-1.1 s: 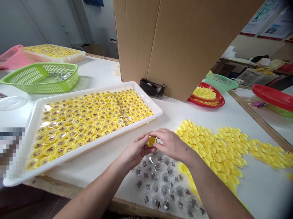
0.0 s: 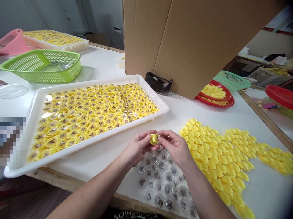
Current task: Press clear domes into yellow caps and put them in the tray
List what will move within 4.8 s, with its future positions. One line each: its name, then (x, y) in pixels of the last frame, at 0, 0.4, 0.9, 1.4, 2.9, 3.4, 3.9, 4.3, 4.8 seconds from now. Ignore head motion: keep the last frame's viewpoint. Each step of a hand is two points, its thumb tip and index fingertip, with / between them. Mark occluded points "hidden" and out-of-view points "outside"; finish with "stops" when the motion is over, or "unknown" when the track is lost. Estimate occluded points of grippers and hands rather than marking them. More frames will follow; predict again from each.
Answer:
yellow cap: (154, 139) (158, 143) (158, 142) (156, 142) (117, 77) hidden hidden hidden hidden
yellow cap: hidden hidden hidden hidden hidden hidden hidden (175, 143) (160, 139)
left hand: (152, 135)/(156, 133) (155, 140)/(158, 136) (157, 141)/(160, 136) (160, 144)/(161, 137) (122, 81)/(120, 78) (116, 87)/(121, 88) (116, 85)/(119, 85) (146, 118)/(147, 116) (159, 136)/(162, 134)
right hand: (159, 138)/(157, 134) (161, 146)/(159, 140) (161, 146)/(159, 139) (160, 145)/(156, 143) (169, 143)/(167, 137) unknown

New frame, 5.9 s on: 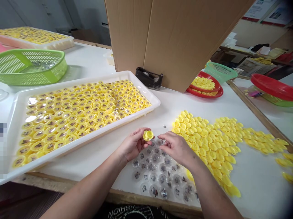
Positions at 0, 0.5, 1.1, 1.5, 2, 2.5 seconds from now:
yellow cap: (148, 135) (149, 136) (149, 139) (152, 142) (151, 142) (153, 140)
clear plastic dome: (160, 142) (158, 142) (151, 137) (153, 142) (150, 141) (153, 142)
left hand: (145, 130)/(149, 130) (146, 130)/(150, 131) (147, 131)/(152, 135) (150, 134)/(154, 139) (151, 134)/(156, 141) (156, 144)/(154, 139)
right hand: (162, 145)/(157, 140) (163, 146)/(159, 139) (158, 143)/(150, 135) (156, 145)/(151, 137) (155, 145)/(149, 138) (156, 144)/(155, 140)

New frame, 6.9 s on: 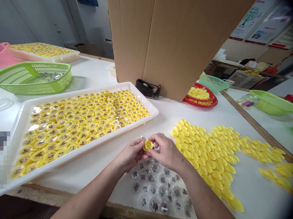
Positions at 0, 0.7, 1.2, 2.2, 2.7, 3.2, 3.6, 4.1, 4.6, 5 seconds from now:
yellow cap: (148, 145) (145, 140) (146, 143) (145, 146) (151, 147) (134, 115) hidden hidden hidden hidden
clear plastic dome: hidden (160, 137) (148, 142) (145, 146) (150, 149) hidden hidden hidden hidden hidden
yellow cap: hidden hidden hidden hidden hidden hidden hidden hidden (158, 135) (141, 133)
left hand: (147, 141)/(151, 143) (144, 139)/(143, 135) (146, 142)/(147, 138) (152, 150)/(149, 141) (153, 150)/(151, 146) (135, 120)/(135, 113) (121, 125)/(127, 123) (138, 126)/(141, 123) (145, 136)/(146, 135) (136, 131)/(142, 132)
right hand: (152, 148)/(150, 143) (161, 136)/(158, 133) (151, 142)/(149, 139) (153, 148)/(148, 145) (152, 151)/(151, 150) (163, 144)/(162, 138) (174, 143)/(173, 138) (183, 135)/(180, 134) (159, 138)/(162, 134) (147, 133)/(144, 132)

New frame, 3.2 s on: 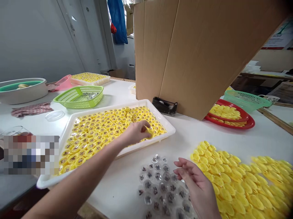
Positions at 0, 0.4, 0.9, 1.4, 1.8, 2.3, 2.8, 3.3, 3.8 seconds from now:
yellow cap: hidden hidden hidden (174, 157) (155, 152) (152, 156) (133, 171) (127, 176) (132, 178)
left hand: (150, 138)/(150, 131) (137, 141)/(142, 139) (152, 145)/(156, 141) (159, 156)/(160, 155) (150, 149)/(156, 151) (152, 153)/(155, 149) (131, 167)/(136, 165) (127, 171)/(130, 172) (91, 185)/(96, 185)
right hand: (179, 169)/(179, 161) (193, 170)/(191, 164) (205, 162)/(201, 160) (175, 160)/(178, 156) (161, 152)/(159, 151) (172, 154)/(169, 153) (170, 152)/(168, 153) (160, 147)/(158, 148) (136, 169)/(134, 171)

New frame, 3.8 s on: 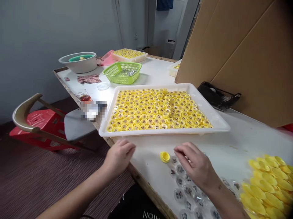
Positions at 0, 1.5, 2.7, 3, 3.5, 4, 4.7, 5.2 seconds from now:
left hand: (134, 148)/(136, 149) (136, 149)/(134, 147) (137, 156)/(137, 155) (137, 156)/(136, 159) (130, 146)/(130, 149) (137, 156)/(137, 160) (164, 153)/(166, 153) (164, 160)/(168, 155)
right hand: (179, 152)/(175, 153) (208, 149)/(203, 150) (202, 151)/(199, 153) (205, 153)/(201, 154) (193, 149)/(190, 151) (177, 154)/(173, 157) (196, 145)/(192, 144) (182, 147)/(178, 148)

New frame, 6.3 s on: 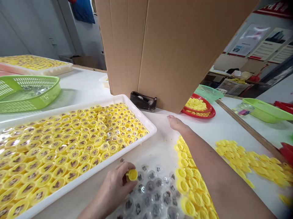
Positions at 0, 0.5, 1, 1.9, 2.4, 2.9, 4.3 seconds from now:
yellow cap: (132, 175) (134, 177) (132, 175) (134, 174) (133, 170) (130, 168) (129, 167)
left hand: (132, 181)/(134, 173) (133, 183)/(136, 174) (132, 183)/(134, 174) (135, 183)/(136, 174) (132, 180)/(133, 173) (130, 178)/(130, 171) (131, 177)/(131, 168)
right hand: (166, 122)/(167, 119) (166, 141)/(166, 138) unknown

